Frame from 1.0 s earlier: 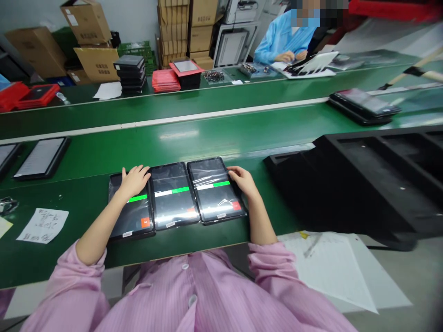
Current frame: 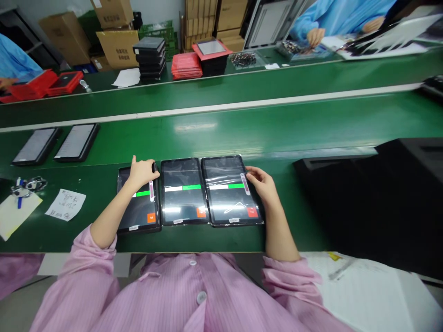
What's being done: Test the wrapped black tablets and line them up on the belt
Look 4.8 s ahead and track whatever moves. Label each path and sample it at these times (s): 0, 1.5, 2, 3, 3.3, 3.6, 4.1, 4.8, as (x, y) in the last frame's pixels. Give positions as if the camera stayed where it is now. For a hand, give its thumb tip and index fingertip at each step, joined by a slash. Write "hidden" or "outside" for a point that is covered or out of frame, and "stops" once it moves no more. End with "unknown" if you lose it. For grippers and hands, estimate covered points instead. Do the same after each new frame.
left hand: (158, 171)/(154, 165) (191, 181)/(199, 171) (163, 186)/(163, 170) (122, 188)/(120, 186) (120, 192)/(120, 192) (120, 213)/(118, 209) (120, 216)/(119, 206) (163, 229)/(160, 212)
right hand: (245, 174)/(244, 168) (247, 175)/(245, 169) (247, 174)/(245, 169) (245, 175)/(245, 169) (248, 175)/(247, 170) (196, 215)/(191, 204) (165, 233)/(167, 215) (226, 224)/(221, 215)

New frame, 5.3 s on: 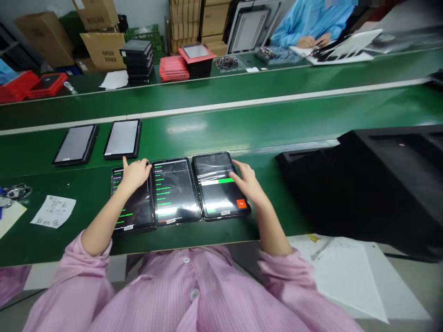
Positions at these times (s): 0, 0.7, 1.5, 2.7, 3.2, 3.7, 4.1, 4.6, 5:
wrapped black tablet: (133, 197) (133, 197) (133, 197) (158, 190) (191, 190) (231, 141) (237, 107) stops
wrapped black tablet: (175, 191) (175, 191) (175, 191) (190, 200) (162, 201) (206, 154) (216, 125) stops
wrapped black tablet: (219, 185) (219, 185) (221, 189) (187, 183) (162, 186) (204, 143) (213, 115) stops
wrapped black tablet: (75, 144) (75, 144) (75, 144) (75, 144) (75, 144) (75, 144) (75, 144) (105, 150) (122, 154)
wrapped black tablet: (123, 138) (123, 138) (123, 138) (123, 138) (123, 138) (123, 138) (123, 138) (179, 128) (181, 124)
left hand: (150, 167)/(148, 164) (148, 170)/(147, 164) (195, 170)/(192, 164) (132, 184)/(139, 182) (157, 185)/(168, 181) (190, 155)/(196, 152) (137, 153)/(137, 148) unknown
right hand: (229, 174)/(227, 165) (232, 164)/(231, 159) (232, 165)/(236, 156) (197, 180)/(194, 173) (209, 231)/(205, 228) (237, 156)/(226, 162) (196, 153)/(196, 152) (184, 143)/(176, 145) (190, 138)/(187, 141)

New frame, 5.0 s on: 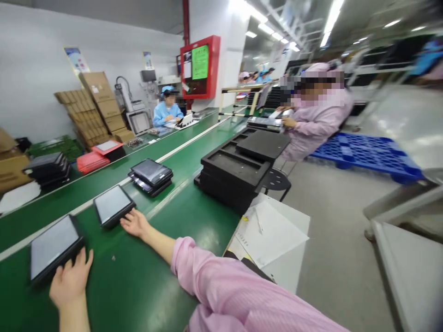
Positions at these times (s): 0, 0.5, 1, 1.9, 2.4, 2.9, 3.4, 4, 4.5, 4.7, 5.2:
wrapped black tablet: (56, 269) (71, 268) (107, 311) stops
wrapped black tablet: (113, 204) (127, 226) (161, 260) stops
right hand: (129, 208)/(128, 212) (149, 235)/(152, 233) (196, 275)/(209, 285) (170, 273)/(166, 265) (168, 272)/(161, 259) (164, 276)/(157, 265) (164, 251)/(159, 243) (148, 234)/(149, 237) (149, 231)/(149, 236) (152, 220)/(155, 230) (154, 216)/(155, 226)

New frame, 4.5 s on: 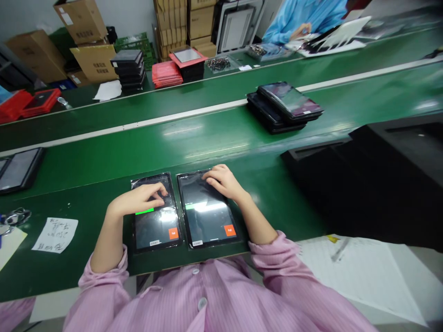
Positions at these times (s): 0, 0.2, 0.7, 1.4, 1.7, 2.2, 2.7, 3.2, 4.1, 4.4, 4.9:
left hand: (165, 200)/(166, 196) (155, 178)/(158, 180) (161, 165)/(167, 168) (170, 167)/(166, 175) (171, 170)/(172, 175) (179, 184)/(172, 197) (169, 185)/(172, 178) (161, 179)/(167, 167) (162, 208)/(170, 173) (165, 209)/(170, 172) (165, 203)/(172, 191)
right hand: (205, 178)/(202, 181) (212, 169)/(208, 179) (215, 166)/(209, 175) (215, 165)/(210, 172) (217, 163)/(217, 171) (215, 163)/(213, 174) (219, 158)/(216, 166) (207, 173)/(214, 158) (211, 197)/(215, 168) (215, 197)/(218, 171) (219, 194)/(220, 183)

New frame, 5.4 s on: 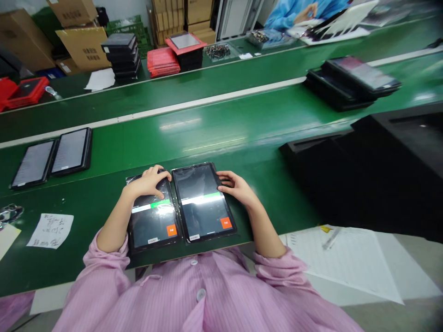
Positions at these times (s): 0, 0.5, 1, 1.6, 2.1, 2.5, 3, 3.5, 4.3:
left hand: (163, 197)/(170, 182) (163, 196)/(170, 181) (162, 196)/(169, 182) (161, 201)/(168, 186) (162, 203)/(169, 186) (166, 204)/(171, 186) (166, 205)/(170, 186) (139, 212)/(133, 178) (126, 212)/(125, 199)

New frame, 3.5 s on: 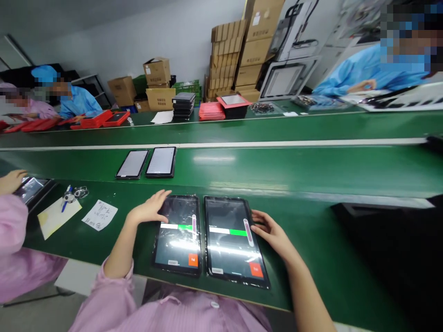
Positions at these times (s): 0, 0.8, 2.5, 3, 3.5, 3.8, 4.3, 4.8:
wrapped black tablet: (179, 233) (179, 233) (179, 233) (179, 233) (179, 233) (179, 233) (188, 236) (252, 204)
wrapped black tablet: (233, 239) (233, 239) (233, 239) (231, 239) (244, 255) (187, 236) (215, 232) (281, 194)
left hand: (169, 223)/(171, 192) (158, 219)/(158, 209) (207, 220)/(205, 205) (217, 231)/(209, 226) (222, 234)/(216, 233) (162, 222)/(166, 216) (183, 222)/(184, 211) (230, 197)/(230, 190)

